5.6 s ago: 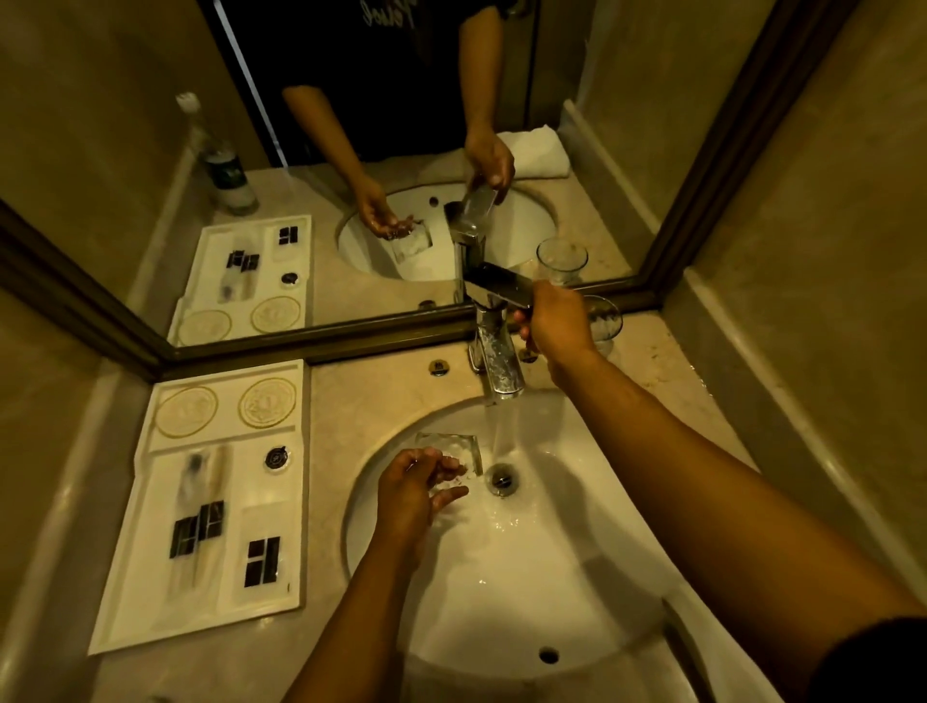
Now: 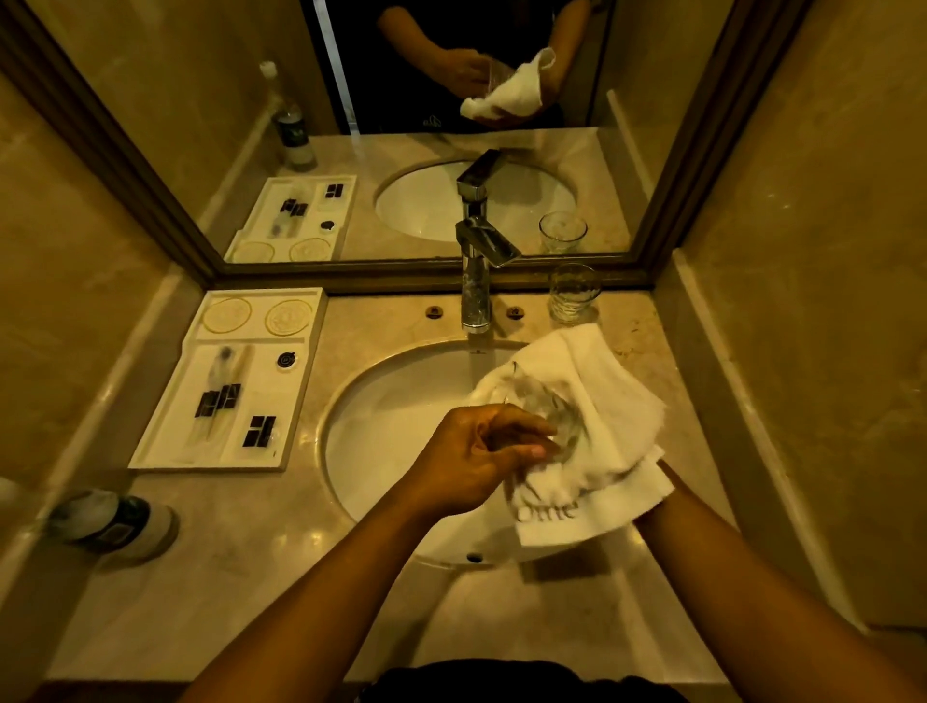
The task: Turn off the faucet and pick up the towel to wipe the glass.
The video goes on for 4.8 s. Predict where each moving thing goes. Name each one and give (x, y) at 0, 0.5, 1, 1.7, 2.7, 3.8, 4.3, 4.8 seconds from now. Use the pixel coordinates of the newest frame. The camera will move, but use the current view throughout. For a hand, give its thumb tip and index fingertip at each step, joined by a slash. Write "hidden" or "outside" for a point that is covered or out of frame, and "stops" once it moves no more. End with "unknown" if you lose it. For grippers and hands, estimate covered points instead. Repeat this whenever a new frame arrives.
clear drinking glass: (542, 417) (515, 380) (507, 451) (515, 410) (483, 437) (471, 434) (466, 417) (455, 456)
white hand towel: hidden hidden (567, 438) (574, 418) (539, 482) (518, 488) (512, 464) (479, 459)
left hand: (535, 450)/(545, 429) (541, 424)/(553, 414) (497, 448)/(505, 446) (496, 399)/(499, 399) (471, 397)/(471, 410) (450, 395)/(456, 409) (446, 381)/(454, 389) (451, 438)/(461, 448)

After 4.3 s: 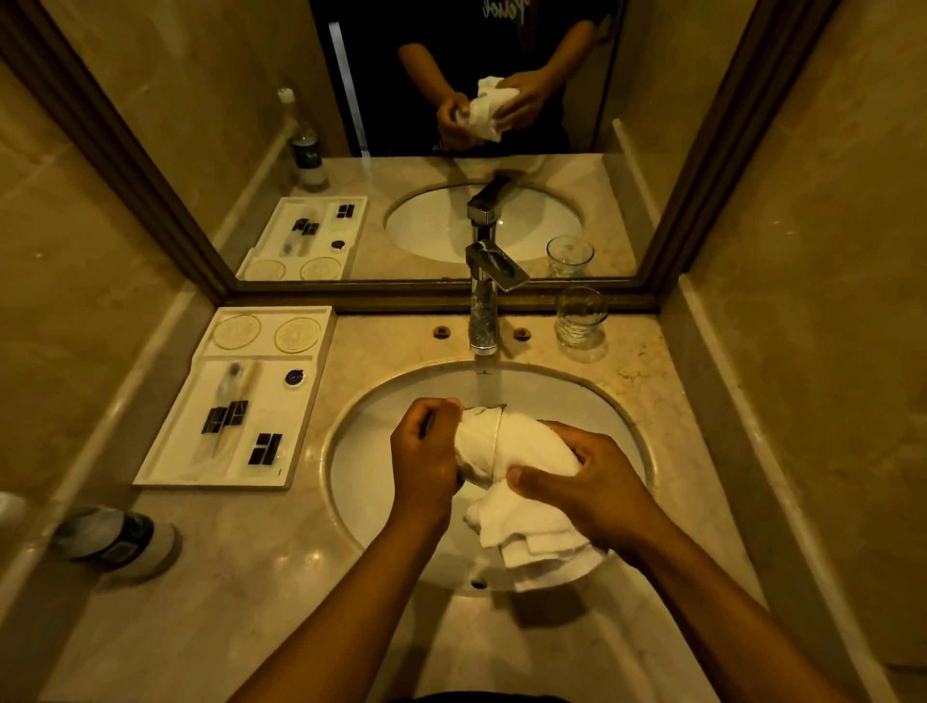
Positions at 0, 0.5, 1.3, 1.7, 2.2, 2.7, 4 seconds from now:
clear drinking glass: (475, 441) (462, 479) (465, 444) (471, 464) (478, 437) (483, 440) (472, 466)
white hand towel: (521, 490) (487, 484) (528, 504) (497, 475) (530, 483) (519, 475) (504, 482)
left hand: (455, 404)/(463, 412) (459, 460)/(469, 471) (485, 420)/(475, 414) (466, 437)/(467, 448) (499, 423)/(486, 406) (470, 405)/(473, 415) (462, 442)/(466, 454)
right hand: (506, 470)/(519, 424) (493, 514)/(455, 457) (492, 481)/(497, 435) (488, 513)/(474, 436) (515, 443)/(504, 457) (489, 493)/(497, 416) (504, 513)/(476, 441)

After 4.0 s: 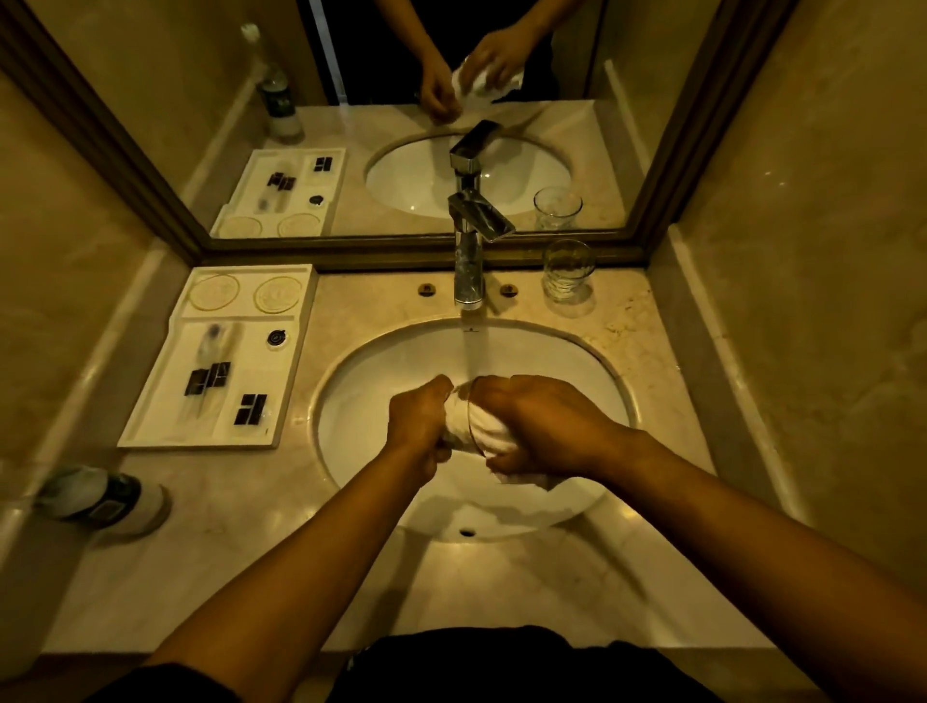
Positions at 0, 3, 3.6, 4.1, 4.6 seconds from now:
clear drinking glass: (458, 419) (642, 281) stops
clear drinking glass: (566, 271) (566, 271) (567, 266) (571, 350) (453, 407)
white hand towel: (488, 432) hidden hidden (656, 379) (508, 438)
left hand: (447, 395)/(451, 407) (638, 302)/(601, 283) (595, 279)/(550, 253) (588, 387)/(556, 320) (483, 455)/(469, 366)

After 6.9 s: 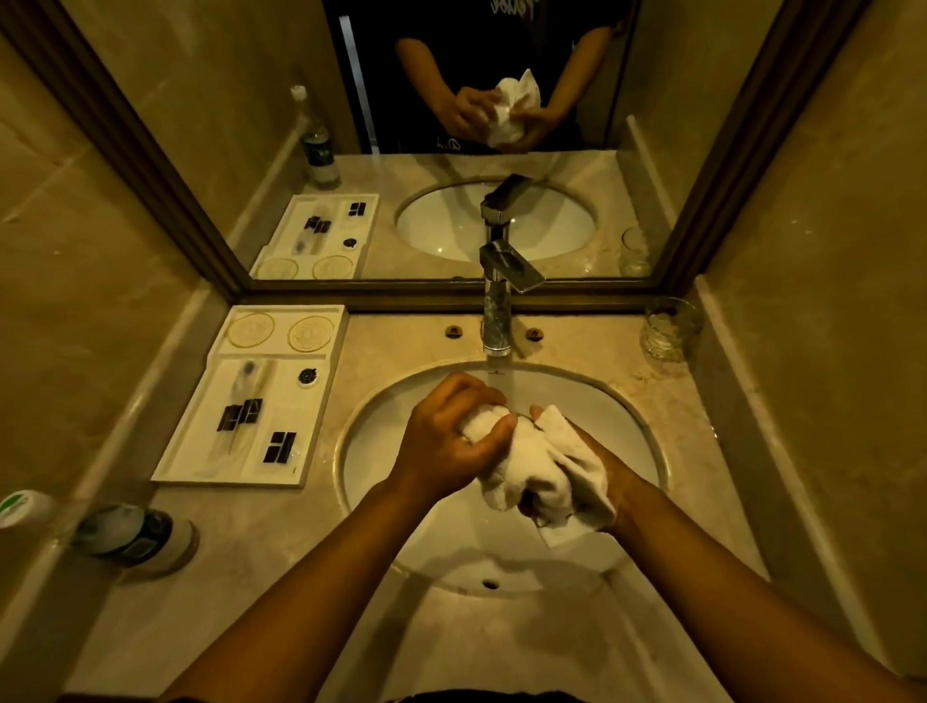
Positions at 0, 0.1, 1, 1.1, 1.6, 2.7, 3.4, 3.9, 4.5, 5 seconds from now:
clear drinking glass: (482, 428) (479, 423) (483, 419) (468, 416) (477, 460) (447, 455) (506, 444) (493, 457) (514, 464) (515, 485)
white hand towel: hidden (537, 465) (530, 474) (520, 476) (510, 482) (504, 413) (569, 438) (549, 444) (545, 405) (555, 436)
left hand: (504, 412)/(497, 403) (497, 408)/(490, 399) (494, 391)/(492, 395) (477, 386)/(480, 394) (481, 423)/(488, 444) (457, 442)/(476, 452) (468, 432)/(488, 406) (513, 480)/(517, 472) (518, 457)/(531, 453) (515, 509)/(522, 490)

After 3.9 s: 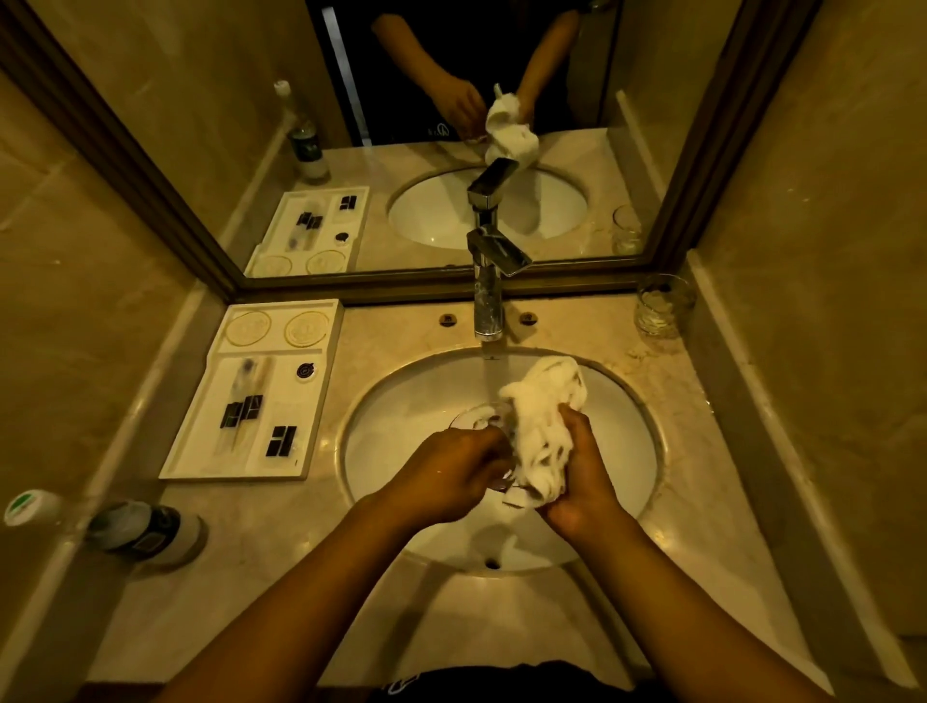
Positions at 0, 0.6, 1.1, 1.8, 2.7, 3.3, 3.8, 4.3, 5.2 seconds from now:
clear drinking glass: (485, 439) (507, 446) (507, 466) (513, 476) (506, 473) (529, 458) (513, 465) (488, 427) (518, 433)
white hand towel: (540, 425) (537, 387) (545, 416) hidden (527, 425) (566, 443) (540, 428) (545, 407) (582, 416)
left hand: (506, 460)/(510, 454) (508, 438)/(521, 433) (507, 488)/(514, 470) (509, 510)/(526, 494) (511, 496)/(516, 485) (525, 506)/(540, 495) (525, 494)/(539, 479) (507, 438)/(512, 417) (503, 418)/(515, 431)
right hand: (544, 408)/(516, 403) (537, 404)/(535, 409) (540, 405)/(522, 414) unknown

